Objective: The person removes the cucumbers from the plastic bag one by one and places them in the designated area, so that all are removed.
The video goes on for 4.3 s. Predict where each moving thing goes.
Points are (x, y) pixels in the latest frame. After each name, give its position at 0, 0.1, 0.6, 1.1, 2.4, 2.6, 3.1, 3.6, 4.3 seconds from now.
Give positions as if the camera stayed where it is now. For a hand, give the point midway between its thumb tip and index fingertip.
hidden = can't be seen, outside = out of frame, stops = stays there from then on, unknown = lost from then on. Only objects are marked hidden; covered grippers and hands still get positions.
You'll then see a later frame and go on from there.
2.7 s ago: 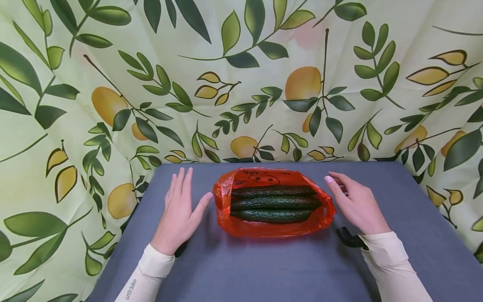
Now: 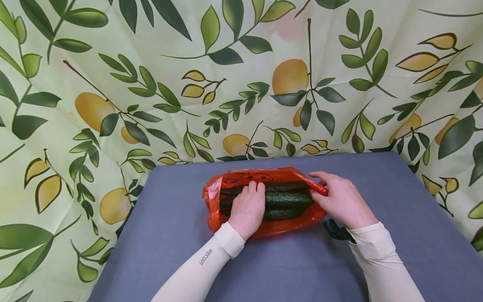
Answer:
green cucumber: (267, 199) (268, 198) (272, 207) (291, 223) (261, 249) (260, 246) stops
left hand: (266, 197) (265, 198) (267, 205) (287, 224) (262, 251) (261, 246) (260, 244) (261, 245) (276, 236)

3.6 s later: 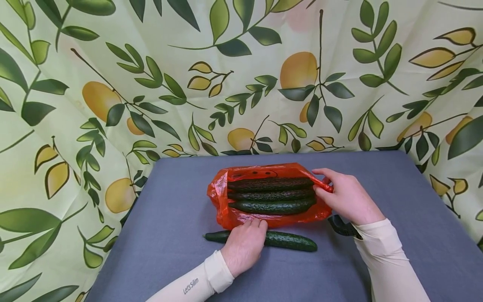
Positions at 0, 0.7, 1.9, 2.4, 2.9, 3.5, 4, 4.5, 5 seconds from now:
green cucumber: (270, 184) (270, 184) (271, 183) (272, 183) (271, 183) (271, 193) (281, 205) (309, 232) (325, 268)
left hand: (264, 240) (280, 231) (277, 185) (278, 183) (278, 183) (272, 190) (281, 206) (310, 233) (323, 276)

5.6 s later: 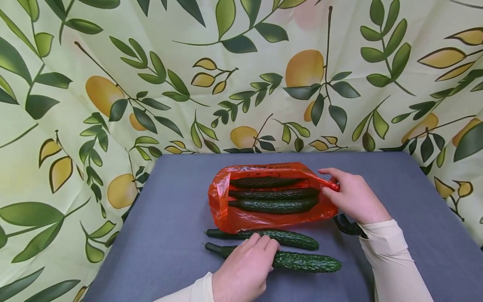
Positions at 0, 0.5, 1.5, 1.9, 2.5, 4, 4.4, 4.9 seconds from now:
red plastic bag: (272, 196) (271, 196) (271, 196) (271, 196) (271, 196) (271, 195) (270, 186) (267, 176)
green cucumber: (274, 259) (263, 251) stops
green cucumber: (274, 206) (274, 206) (274, 206) (274, 206) (274, 206) (274, 202) (273, 193) (271, 182)
left hand: (279, 266) (267, 256) (268, 255) (267, 252) (272, 236) (279, 201) (276, 193) (274, 183)
right hand: (325, 181) (323, 181) (323, 182) (321, 183) (322, 181) (321, 182) (320, 179) (313, 172)

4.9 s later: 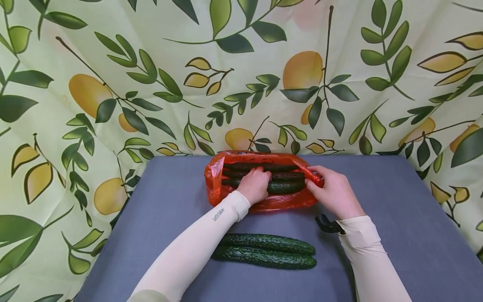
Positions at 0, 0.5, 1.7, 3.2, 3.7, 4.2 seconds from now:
green cucumber: (266, 186) (267, 188) (286, 210) (260, 223) stops
left hand: (270, 187) (270, 187) (294, 214) (269, 225) stops

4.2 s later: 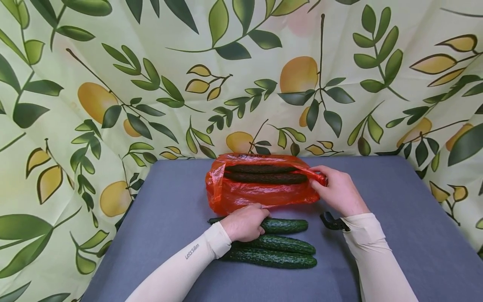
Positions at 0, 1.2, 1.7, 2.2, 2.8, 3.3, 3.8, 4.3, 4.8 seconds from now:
green cucumber: (266, 178) (266, 177) (266, 178) (266, 178) (266, 181) (266, 181) (274, 181) (294, 200) (269, 226)
left hand: (270, 229) (272, 179) (271, 178) (271, 179) (271, 180) (265, 180) (276, 185) (298, 203) (272, 231)

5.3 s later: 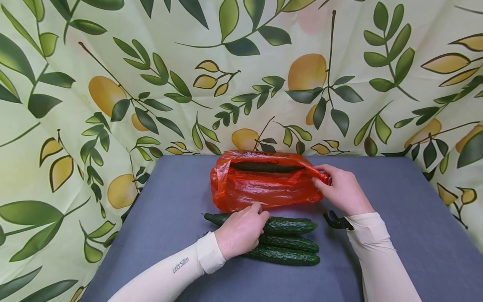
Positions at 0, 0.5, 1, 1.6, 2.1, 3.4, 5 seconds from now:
green cucumber: (266, 167) (266, 167) (266, 167) (266, 167) (267, 167) (269, 174) (296, 185)
left hand: (267, 230) (265, 232) (267, 231) (279, 223) (282, 179) (283, 182) (295, 190)

